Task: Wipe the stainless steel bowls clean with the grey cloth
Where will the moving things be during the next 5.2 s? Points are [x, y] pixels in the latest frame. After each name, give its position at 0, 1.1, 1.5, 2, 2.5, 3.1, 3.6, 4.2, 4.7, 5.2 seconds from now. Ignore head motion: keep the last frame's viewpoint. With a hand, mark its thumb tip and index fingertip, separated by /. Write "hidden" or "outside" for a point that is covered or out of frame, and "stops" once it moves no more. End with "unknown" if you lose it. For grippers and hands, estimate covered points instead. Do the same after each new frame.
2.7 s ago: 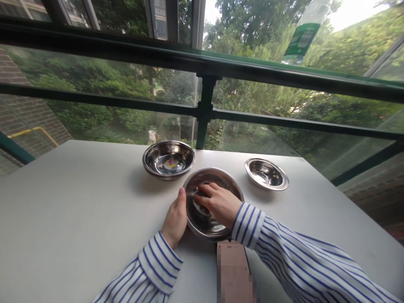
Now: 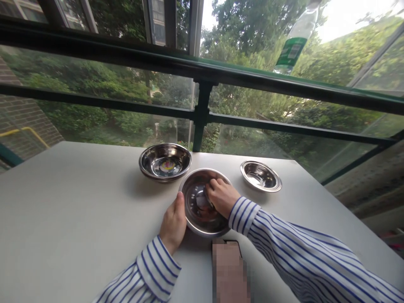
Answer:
medium stainless steel bowl: [206, 202] [208, 204] [208, 207] [205, 204] [208, 209] [206, 210] [205, 209] [209, 213] [209, 209] [208, 207]
grey cloth: [210, 198] [199, 219] [206, 225] [190, 212] [211, 182] [213, 223] [219, 187] [215, 206] [192, 213] [213, 203]
left hand: [180, 193]/[187, 193] [180, 194]/[189, 196] [180, 194]/[189, 197] [178, 194]/[185, 196] [179, 196]/[185, 195] [179, 195]/[187, 200] [177, 195]/[185, 194] [185, 201]/[188, 201] [186, 201]/[191, 198] [185, 200]/[187, 208]
right hand: [207, 192]/[205, 188] [198, 216]/[188, 217] [208, 223]/[206, 229] [189, 215]/[184, 214] [212, 190]/[206, 186] [215, 220]/[213, 222] [221, 182]/[211, 181] [217, 202]/[211, 201] [196, 213]/[193, 214] [215, 202]/[213, 204]

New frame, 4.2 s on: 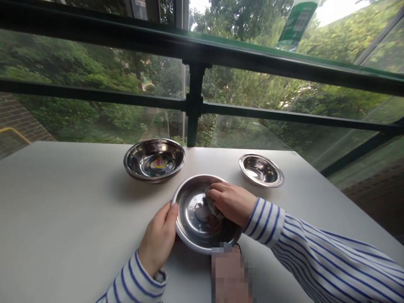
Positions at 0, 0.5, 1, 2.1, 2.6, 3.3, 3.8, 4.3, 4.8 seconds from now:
medium stainless steel bowl: [206, 213] [207, 209] [205, 208] [208, 207] [207, 206] [205, 204] [205, 206] [205, 210] [201, 205]
grey cloth: [213, 204] [189, 213] [211, 200] [208, 194] [198, 197] [192, 199] [202, 215] [215, 222] [184, 213]
left hand: [180, 201]/[184, 200] [181, 201]/[187, 197] [181, 200]/[183, 209] [183, 201]/[186, 208] [182, 202]/[184, 210] [181, 201]/[185, 204] [177, 201]/[181, 209] [179, 203]/[183, 204] [175, 202]/[180, 200]
right hand: [215, 200]/[209, 199] [193, 213]/[190, 214] [213, 200]/[211, 202] [206, 199]/[201, 191] [199, 202]/[194, 199] [193, 200]/[193, 200] [209, 219]/[199, 220] [217, 222]/[214, 226] [193, 214]/[183, 213]

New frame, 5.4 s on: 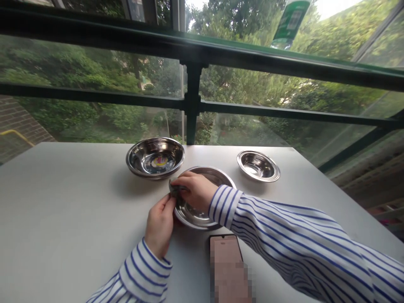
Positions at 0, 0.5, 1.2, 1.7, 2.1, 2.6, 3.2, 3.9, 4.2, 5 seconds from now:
medium stainless steel bowl: [204, 198] [202, 197] [206, 182] [206, 182] [206, 182] [206, 182] [206, 182] [206, 184] [205, 186] [202, 183]
grey cloth: [177, 190] [188, 207] [240, 192] [219, 206] [225, 206] [224, 210] [244, 191] [216, 210] [226, 206] [214, 213]
left hand: [177, 195]/[182, 191] [178, 195]/[183, 191] [176, 191]/[169, 184] [222, 207]/[217, 190] [212, 201]/[211, 191] [219, 211]/[212, 193] [180, 189]/[176, 199] [195, 202]/[194, 206] [197, 204]/[194, 212] [198, 206]/[195, 215]
right hand: [182, 192]/[171, 184] [188, 208]/[182, 204] [239, 192]/[244, 187] [231, 212]/[227, 203] [242, 202]/[238, 196] [234, 222]/[231, 202] [239, 194]/[239, 180] [222, 227]/[210, 212] [236, 220]/[225, 207] [224, 224]/[214, 212]

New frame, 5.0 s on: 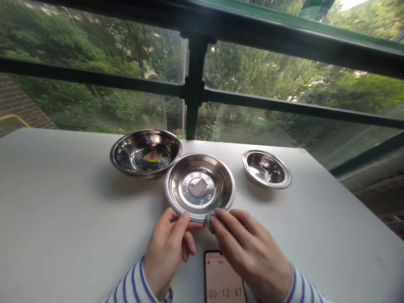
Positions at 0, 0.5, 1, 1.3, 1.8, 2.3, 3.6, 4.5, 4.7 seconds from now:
medium stainless steel bowl: [199, 187] [202, 188] [202, 189] [204, 191] [204, 195] [205, 197] [206, 202] [207, 204] [209, 205]
grey cloth: [212, 221] [225, 211] [214, 223] [205, 233] [216, 228] [234, 211] [236, 183] [223, 170] [227, 173]
left hand: [193, 211]/[190, 220] [195, 210]/[193, 216] [193, 210]/[190, 216] [194, 212]/[190, 218] [188, 210]/[186, 217] stops
right hand: [223, 235]/[212, 219] [229, 228]/[218, 216] [230, 231]/[216, 218] [217, 246]/[205, 232] [232, 230]/[218, 221] [242, 212]/[229, 205] [239, 187]/[229, 182] [225, 173]/[217, 171] [228, 175]/[220, 173]

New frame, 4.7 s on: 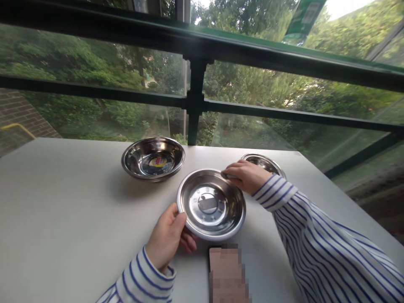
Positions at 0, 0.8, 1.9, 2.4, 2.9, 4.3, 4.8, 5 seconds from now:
grey cloth: [227, 176] [224, 174] [187, 189] [192, 180] [185, 198] [192, 220] [189, 222] [202, 229]
left hand: [191, 210]/[188, 216] [197, 208]/[194, 214] [198, 208]/[196, 207] [198, 208]/[198, 203] [195, 205]/[193, 205] [180, 195]/[191, 196] [188, 200]/[188, 192] [190, 203]/[186, 192]
right hand: [228, 178]/[220, 176] [225, 175]/[216, 174] [190, 186]/[185, 187] [194, 186]/[188, 186] [189, 197]/[180, 194] [199, 225]/[188, 225] [197, 228]/[187, 225] [208, 239]/[198, 236]

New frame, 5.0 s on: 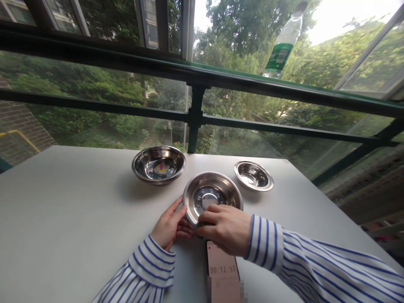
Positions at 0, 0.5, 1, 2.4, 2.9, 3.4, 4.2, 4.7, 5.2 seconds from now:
medium stainless steel bowl: [212, 201] [208, 201] [208, 190] [207, 190] [208, 189] [202, 190] [208, 188] [207, 188] [210, 187]
grey cloth: [201, 230] [247, 217] [248, 226] [242, 236] stops
left hand: [190, 205]/[185, 197] [187, 202]/[182, 195] [183, 197]/[183, 191] [187, 193]/[188, 191] [186, 192]/[186, 195] [185, 192]/[181, 189] [189, 188]/[187, 186] [188, 187]/[183, 185] [216, 166]/[215, 171]
right hand: [206, 239]/[197, 236] [249, 219]/[236, 215] [243, 221]/[235, 212] [230, 189]/[227, 190] unknown

